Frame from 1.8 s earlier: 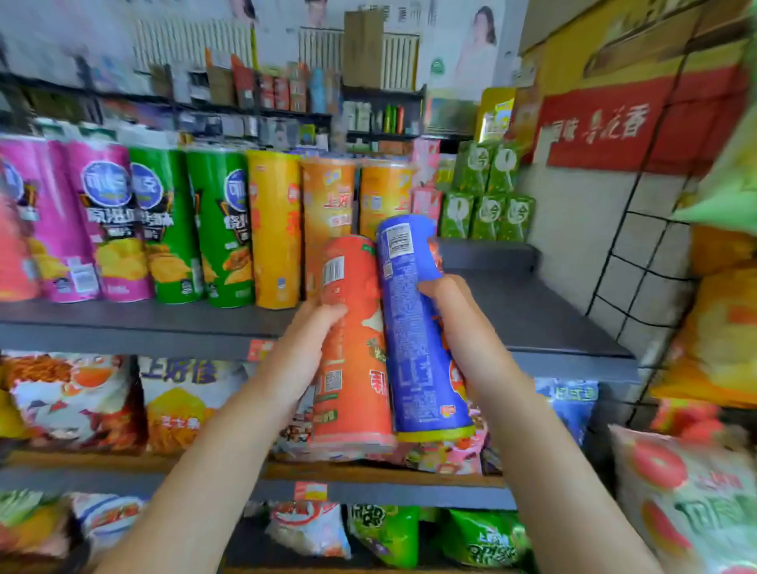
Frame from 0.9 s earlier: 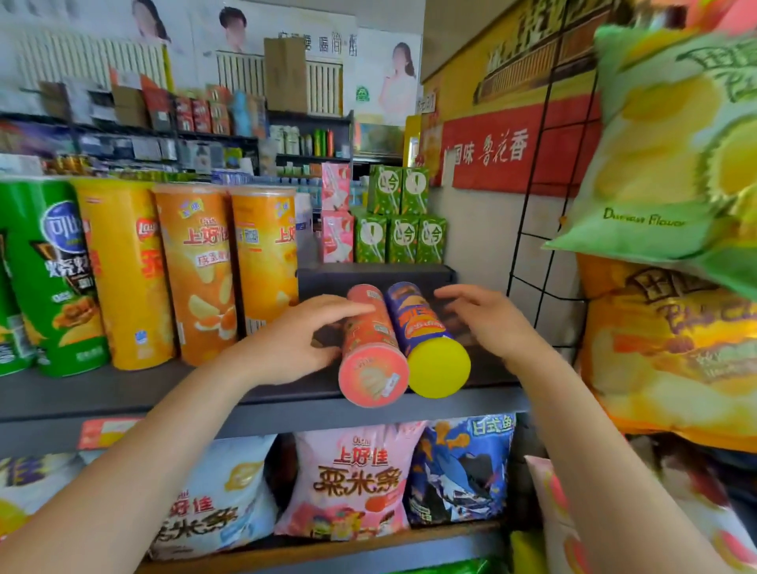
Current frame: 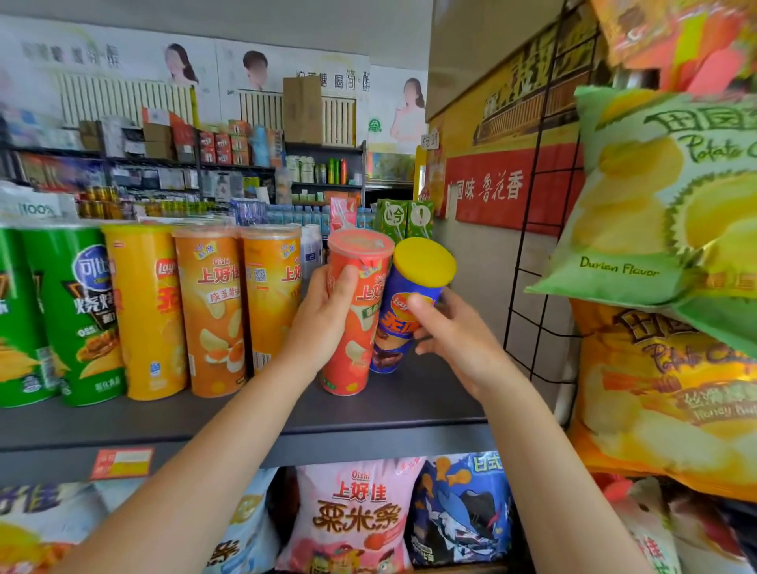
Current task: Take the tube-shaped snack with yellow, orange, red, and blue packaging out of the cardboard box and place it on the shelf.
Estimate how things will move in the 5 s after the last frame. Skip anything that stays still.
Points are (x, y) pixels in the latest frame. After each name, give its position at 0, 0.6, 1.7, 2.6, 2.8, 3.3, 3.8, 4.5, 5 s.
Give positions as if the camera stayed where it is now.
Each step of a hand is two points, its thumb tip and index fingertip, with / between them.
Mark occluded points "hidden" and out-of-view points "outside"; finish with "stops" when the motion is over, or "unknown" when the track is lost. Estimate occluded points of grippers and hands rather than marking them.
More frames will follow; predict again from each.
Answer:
red Oishi chip tube: (352, 311) (351, 316) (327, 304) (334, 307) (327, 307) stops
dark blue Lay's tube with yellow lid: (408, 305) (401, 311) (355, 274) hidden hidden hidden hidden hidden hidden
left hand: (353, 265)/(353, 260) (374, 350)/(340, 313) (348, 365)/(308, 314) (345, 356)/(299, 323) (341, 353)/(295, 322) (221, 464)/(225, 461) outside outside outside
right hand: (407, 293)/(406, 297) (391, 267)/(401, 270) (350, 312)/(344, 318) (336, 283)/(318, 305) (349, 280)/(318, 299) (294, 396)/(281, 427) outside outside outside

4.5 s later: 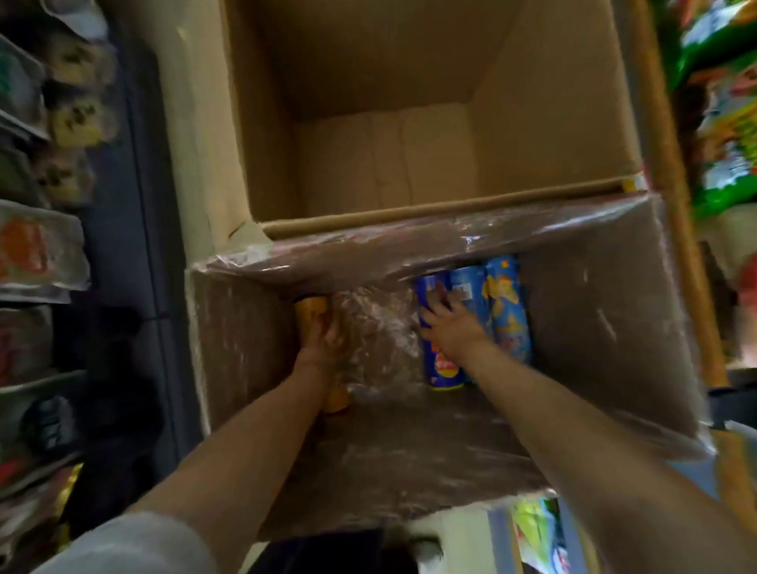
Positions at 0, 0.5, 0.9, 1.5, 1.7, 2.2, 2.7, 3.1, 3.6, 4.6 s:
yellow-orange Oishi chip tube: (321, 353) (355, 343) hidden hidden hidden hidden hidden hidden hidden hidden
left hand: (340, 356)/(353, 326) (366, 351)/(376, 324) outside unknown
right hand: (438, 334)/(417, 320) (449, 338)/(414, 307) outside unknown

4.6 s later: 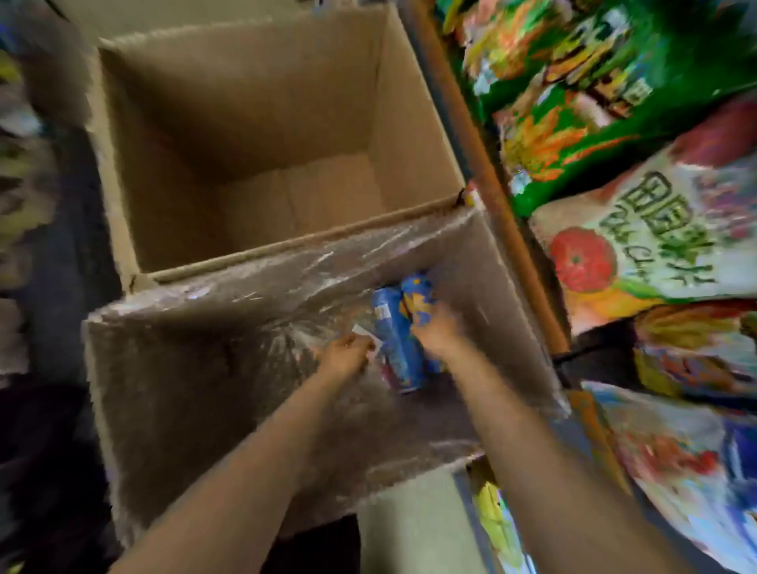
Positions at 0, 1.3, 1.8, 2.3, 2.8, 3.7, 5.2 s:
light blue Oishi chip tube: (397, 338) outside hidden hidden hidden hidden hidden
light blue Oishi chip tube: (422, 320) outside hidden hidden hidden hidden hidden
left hand: (367, 343)/(372, 354) outside unknown
right hand: (413, 326)/(419, 319) outside unknown

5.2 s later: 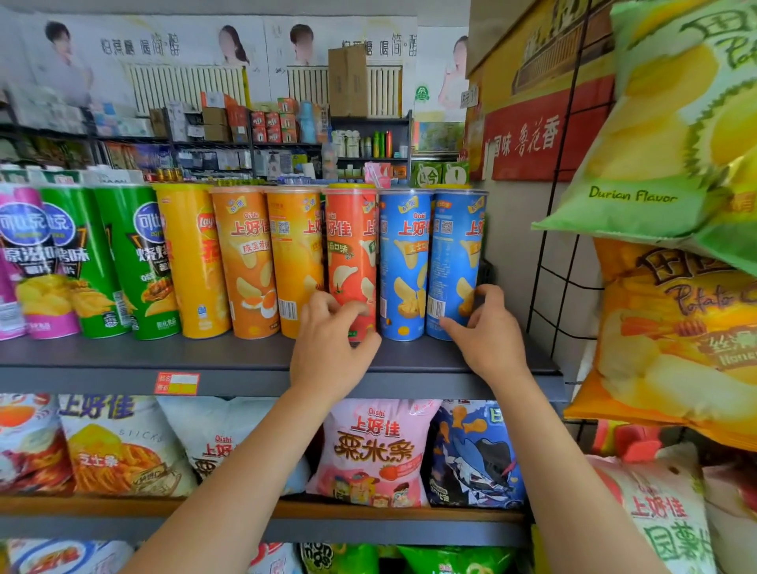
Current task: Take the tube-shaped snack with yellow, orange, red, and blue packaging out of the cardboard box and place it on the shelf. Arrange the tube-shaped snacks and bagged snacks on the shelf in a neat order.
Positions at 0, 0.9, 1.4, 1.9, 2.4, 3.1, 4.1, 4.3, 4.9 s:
left hand: (368, 328)/(365, 313) (407, 343)/(413, 307) (405, 342)/(414, 305) (406, 341)/(414, 304) (383, 327)/(383, 318) (371, 329)/(367, 284) (373, 328)/(366, 282) (367, 328)/(361, 296) (309, 324)/(300, 316)
right hand: (440, 318)/(472, 292) (439, 320)/(473, 308) (430, 311)/(466, 302) (429, 310)/(470, 298) (409, 312)/(417, 310) (393, 332)/(390, 299) (452, 310)/(473, 293) (449, 312)/(471, 296) (453, 321)/(462, 307)

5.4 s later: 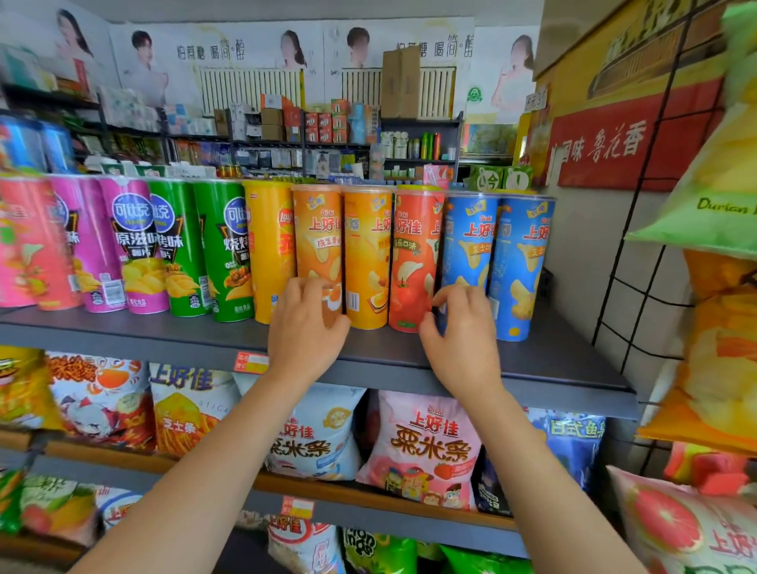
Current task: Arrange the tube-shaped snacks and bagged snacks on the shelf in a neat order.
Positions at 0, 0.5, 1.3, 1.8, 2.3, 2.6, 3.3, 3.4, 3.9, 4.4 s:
left hand: (339, 315)/(328, 285) (277, 315)/(273, 275) (177, 313)/(181, 281) (133, 302)/(137, 269) (134, 308)/(130, 262) (105, 307)/(99, 268) (52, 350)/(67, 321) (63, 367)/(69, 320) (79, 380)/(61, 317) outside/(4, 306)
right hand: (430, 315)/(438, 305) (311, 325)/(309, 299) (192, 313)/(207, 290) (174, 309)/(185, 291) (151, 311)/(163, 284) (112, 316)/(126, 296) (109, 318)/(132, 327) (113, 324)/(132, 335) (114, 371)/(143, 326) (83, 345)/(122, 326)

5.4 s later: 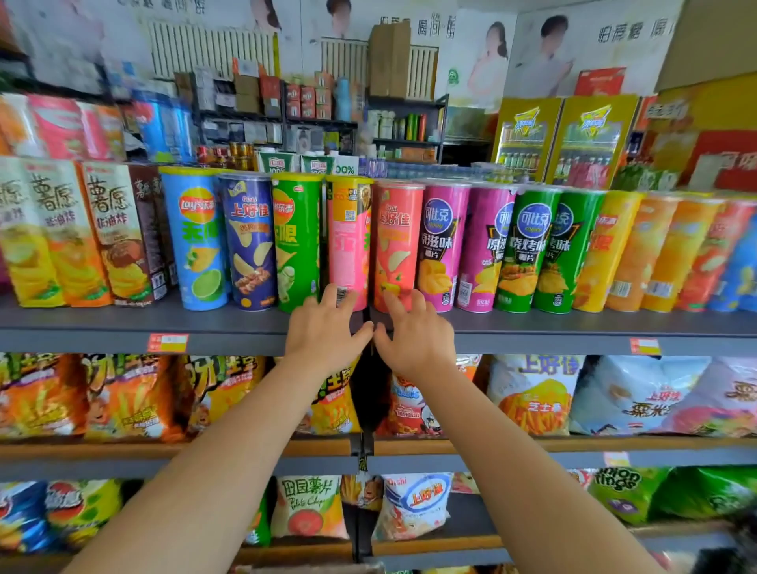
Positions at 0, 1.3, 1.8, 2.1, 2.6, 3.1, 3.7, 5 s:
left hand: (370, 318)/(351, 287) (261, 322)/(252, 286) (265, 310)/(248, 279) (227, 311)/(221, 279) (212, 314)/(189, 275) (212, 314)/(190, 278) (84, 432)/(96, 446) (49, 238)/(23, 219)
right hand: (379, 321)/(390, 289) (274, 324)/(288, 281) (271, 311)/(287, 275) (260, 321)/(269, 288) (222, 320)/(241, 289) (218, 357)/(249, 328) (182, 428)/(181, 444) (78, 252)/(162, 224)

